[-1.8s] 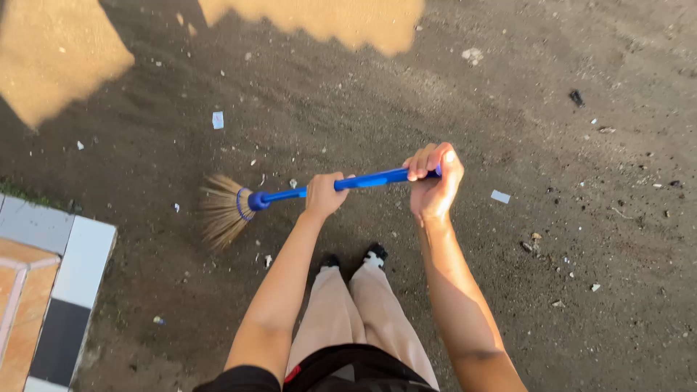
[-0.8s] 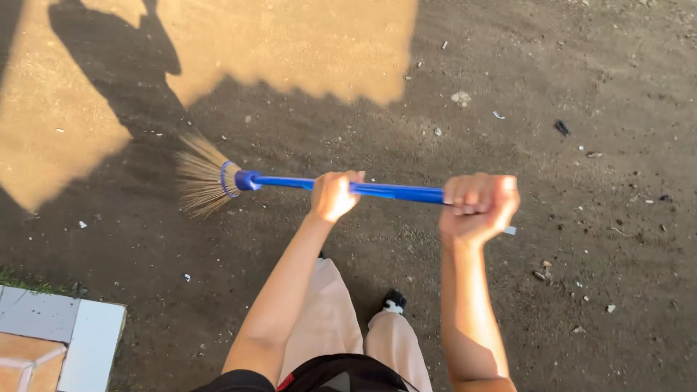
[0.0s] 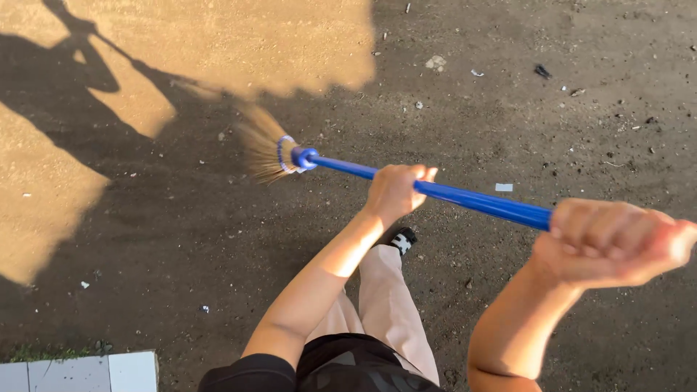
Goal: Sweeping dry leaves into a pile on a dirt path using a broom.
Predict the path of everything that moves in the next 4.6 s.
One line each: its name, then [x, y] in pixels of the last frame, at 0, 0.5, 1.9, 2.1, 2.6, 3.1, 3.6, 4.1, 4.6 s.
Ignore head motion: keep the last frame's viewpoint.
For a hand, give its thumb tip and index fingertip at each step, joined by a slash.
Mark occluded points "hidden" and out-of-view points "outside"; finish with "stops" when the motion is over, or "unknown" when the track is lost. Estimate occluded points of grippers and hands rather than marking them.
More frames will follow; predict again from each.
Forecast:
broom with blue handle: [368, 172] [544, 131] outside outside outside outside outside outside [629, 163]
square pale blue wrapper: [300, 170] hidden [535, 64] stops
white paper strip: [503, 187] [503, 187] [503, 187] [503, 187] [503, 187] [503, 187] [503, 187] [503, 187] [590, 153]
left hand: [434, 172]/[417, 185] [568, 148]/[544, 160] [550, 27]/[533, 35] [667, 25]/[638, 35] outside outside outside outside outside
right hand: [691, 238]/[623, 250] outside outside/[691, 24] outside outside outside outside outside [574, 187]/[567, 176]

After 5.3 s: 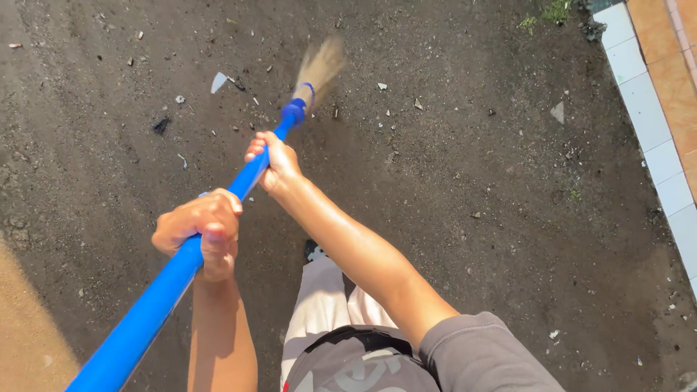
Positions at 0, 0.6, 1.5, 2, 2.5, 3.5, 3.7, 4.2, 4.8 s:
broom with blue handle: [277, 136] [268, 92] [297, 51] [284, 70] outside outside outside outside outside
white paper strip: [219, 82] [174, 95] stops
left hand: [219, 235]/[220, 242] [259, 116]/[259, 148] [278, 21]/[282, 65] [148, 11]/[171, 57] outside outside outside outside outside
right hand: [258, 132]/[263, 139] [250, 111]/[254, 115] [273, 88]/[279, 91] [283, 95]/[286, 98] outside outside outside outside outside

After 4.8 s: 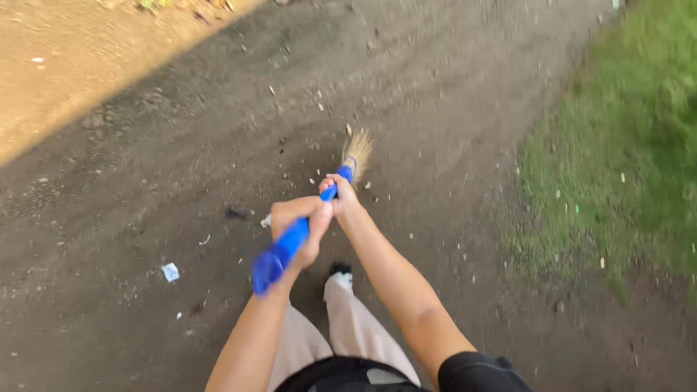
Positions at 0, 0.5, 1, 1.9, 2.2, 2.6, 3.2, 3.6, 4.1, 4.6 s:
broom with blue handle: [332, 189] [242, 230] [186, 327] [301, 175] [310, 190] [356, 168] [338, 135] [309, 41] [251, 90] outside
square pale blue wrapper: [170, 272] [170, 272] [170, 272] [191, 213] [227, 168] [227, 168] [227, 168] [227, 168] [227, 168] hidden
white paper strip: [267, 220] [267, 220] [267, 220] [267, 220] [267, 220] [277, 204] outside [319, 21] stops
left hand: [322, 210]/[314, 230] [325, 248]/[309, 282] [237, 257]/[227, 269] [355, 145]/[353, 159] [366, 147]/[356, 170] [391, 142]/[390, 152] [387, 103]/[387, 116] [379, 46]/[374, 72] [285, 83]/[287, 106] outside
right hand: [326, 176]/[331, 181] [247, 207]/[241, 209] [221, 300]/[211, 285] [468, 137]/[463, 158] [519, 88]/[503, 100] [492, 99]/[498, 123] [574, 57]/[573, 83] [394, 66]/[431, 79] outside/[354, 10] outside

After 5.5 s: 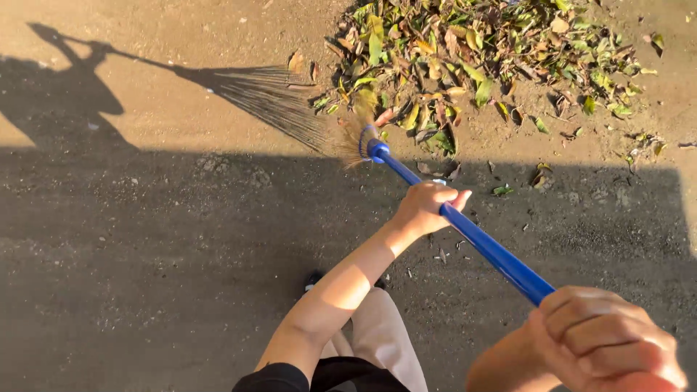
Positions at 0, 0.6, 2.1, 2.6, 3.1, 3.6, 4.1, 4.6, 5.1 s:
broom with blue handle: [414, 181] [477, 105] outside outside outside outside outside outside outside
pile of dry leaves: [479, 54] [479, 54] outside outside outside outside outside outside outside
left hand: [467, 191]/[443, 206] [502, 131]/[486, 147] outside/[538, 20] outside [629, 9]/[598, 23] outside outside outside outside
right hand: [626, 363]/[596, 357] [637, 128]/[613, 163] outside outside outside unknown

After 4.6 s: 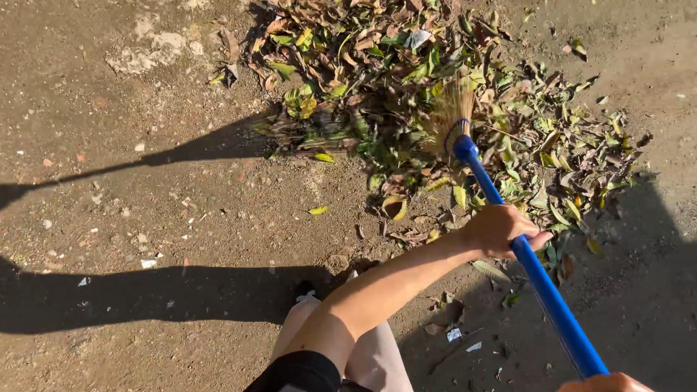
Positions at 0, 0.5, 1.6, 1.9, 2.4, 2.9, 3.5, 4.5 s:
broom with blue handle: [493, 196] [401, 156] [506, 98] [396, 52] [423, 60] [615, 50] [487, 1] outside
pile of dry leaves: [446, 114] [535, 93] [564, 45] outside outside [637, 8] outside outside
left hand: [541, 237]/[513, 242] [420, 164]/[410, 177] [570, 121]/[544, 132] [428, 88]/[411, 98] [426, 96]/[413, 104] [604, 104]/[584, 110] [513, 41]/[494, 50] outside
right hand: [566, 375]/[558, 387] [539, 189]/[517, 214] unknown

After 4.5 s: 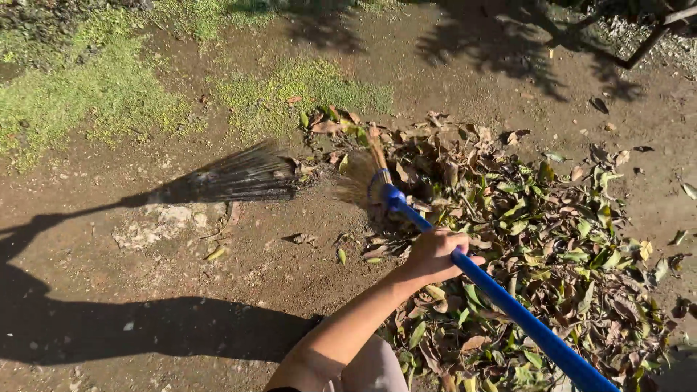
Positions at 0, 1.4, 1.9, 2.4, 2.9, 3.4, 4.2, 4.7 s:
broom with blue handle: [429, 231] [245, 211] [244, 182] [361, 167] [355, 164] [472, 81] [435, 45] [387, 66]
pile of dry leaves: [512, 250] [394, 195] [394, 195] [427, 192] [520, 154] [547, 123] [503, 44] [510, 260]
left hand: [482, 264]/[457, 264] [299, 215]/[289, 233] [312, 189]/[303, 205] [412, 202]/[395, 215] [393, 183]/[381, 196] [503, 128]/[476, 136] [466, 108]/[447, 120] [412, 120]/[396, 127]

